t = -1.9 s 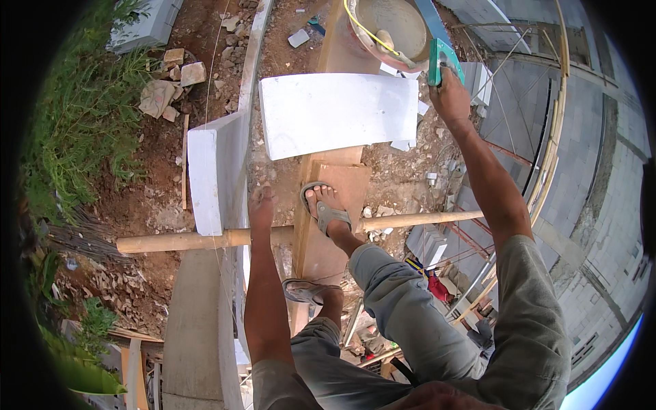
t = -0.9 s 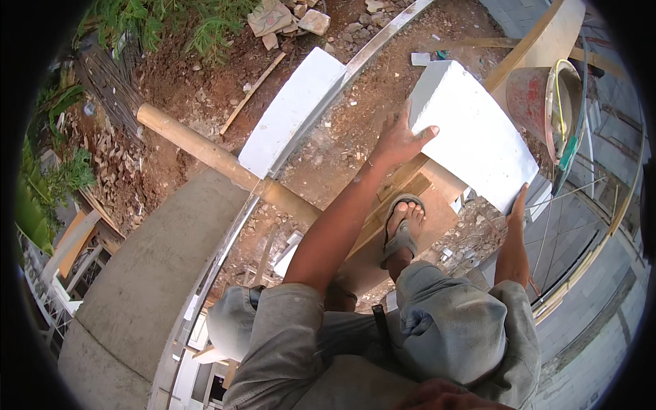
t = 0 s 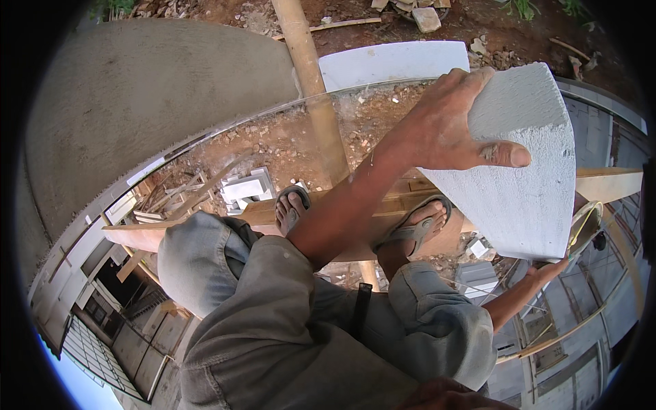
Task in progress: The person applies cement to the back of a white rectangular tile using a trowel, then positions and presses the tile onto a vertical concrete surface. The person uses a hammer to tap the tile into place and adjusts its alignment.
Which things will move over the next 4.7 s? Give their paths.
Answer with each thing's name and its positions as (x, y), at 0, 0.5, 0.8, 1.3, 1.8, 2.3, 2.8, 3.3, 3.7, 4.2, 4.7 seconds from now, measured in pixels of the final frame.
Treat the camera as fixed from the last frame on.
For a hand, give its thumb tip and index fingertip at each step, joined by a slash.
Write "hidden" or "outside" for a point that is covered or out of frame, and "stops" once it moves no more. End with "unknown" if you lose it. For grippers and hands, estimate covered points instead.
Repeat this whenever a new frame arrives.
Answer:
white rectangular lightweight concrete block: (512, 169) (421, 42) (393, 37) (394, 35) (403, 40) (398, 41) (399, 41) (441, 17) (425, 18) (410, 56) (401, 40)
left hand: (512, 173)/(485, 78) (229, 22)/outside (220, 47)/(247, 26) (243, 48)/(263, 36) (267, 51)/(277, 45) (426, 82)/(421, 77) (405, 130)/(409, 132) (500, 86)/(447, 26) (426, 52)/(435, 1) (383, 83)/(400, 27) (385, 71)/(390, 9)
right hand: (569, 252)/(563, 240) (610, 78)/(601, 63) (564, 32)/(558, 32) (522, 45)/(521, 43) (518, 53)/(519, 50) (394, 61)/outside (385, 54)/(323, 10) unknown

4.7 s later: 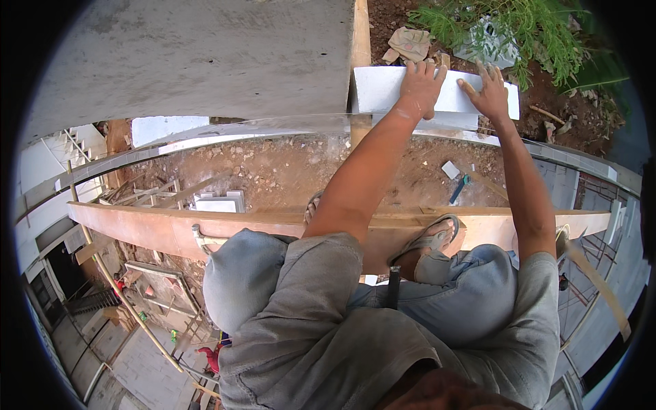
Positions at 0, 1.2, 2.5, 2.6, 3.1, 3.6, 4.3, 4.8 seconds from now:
white rectangular lightweight concrete block: (439, 92) (434, 97) hidden hidden hidden hidden (399, 102) (398, 100)
left hand: (423, 112)/(440, 69) (399, 108)/(402, 62) (377, 115)/(393, 63) (377, 114)/(394, 64) (378, 114)/(397, 67) (375, 113)/(389, 64) (368, 100)/(385, 58) (371, 110)/(388, 59)
right hand: (457, 88)/(483, 60) (458, 117)/(444, 71) (457, 124)/(447, 74) (457, 126)/(447, 76) (459, 125)/(447, 75) stops

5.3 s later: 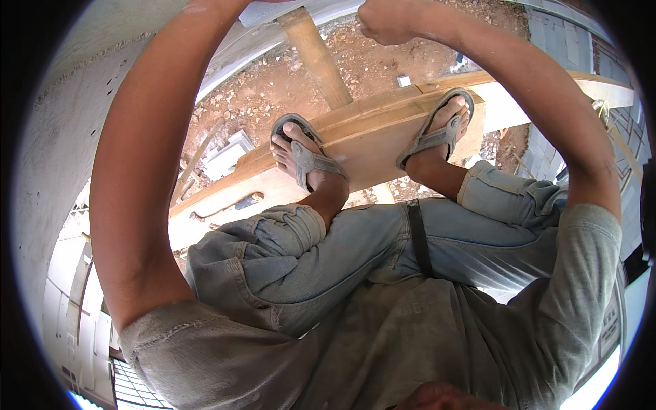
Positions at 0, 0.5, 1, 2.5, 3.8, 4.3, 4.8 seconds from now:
white rectangular lightweight concrete block: (269, 12) (274, 15) hidden outside outside hidden hidden
left hand: outside outside outside outside (367, 10)/outside unknown
right hand: (361, 29)/(378, 23) (309, 7)/(316, 2) (320, 4)/(326, 6) (415, 4)/outside outside unknown

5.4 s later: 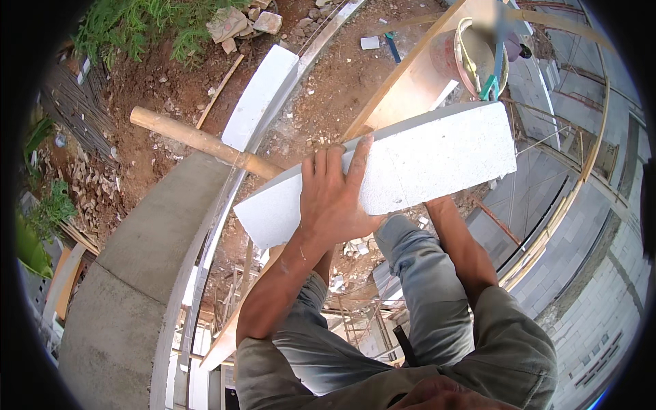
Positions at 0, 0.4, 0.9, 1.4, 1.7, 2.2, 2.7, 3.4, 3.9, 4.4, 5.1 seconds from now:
white rectangular lightweight concrete block: (384, 172) (394, 141) (399, 118) (401, 120) (397, 128) (392, 112) (398, 113) (401, 128) (407, 130) (407, 136) (409, 136)
hand saw with green handle: (495, 74) (495, 74) (479, 93) (532, 167) (483, 230) (447, 232) (429, 231) (407, 228) (395, 233) (410, 213) (412, 233)
left hand: (380, 210)/(365, 135) (401, 160)/(426, 112) (394, 136)/(424, 112) (391, 126)/(424, 110) (384, 132)/(416, 112) (378, 120)/(409, 93) (407, 142)/(443, 117) (426, 160)/(444, 132) (422, 158)/(442, 131) stops
right hand: (448, 152)/(420, 139) (449, 163)/(427, 157) (465, 101)/(478, 97) (506, 180)/(506, 181) (441, 259)/(436, 258) (408, 247)/(402, 251) (394, 244)/(390, 249) (370, 246)/(369, 248) (360, 251)/(361, 251) (371, 237)/(370, 235) (376, 255)/(375, 257)

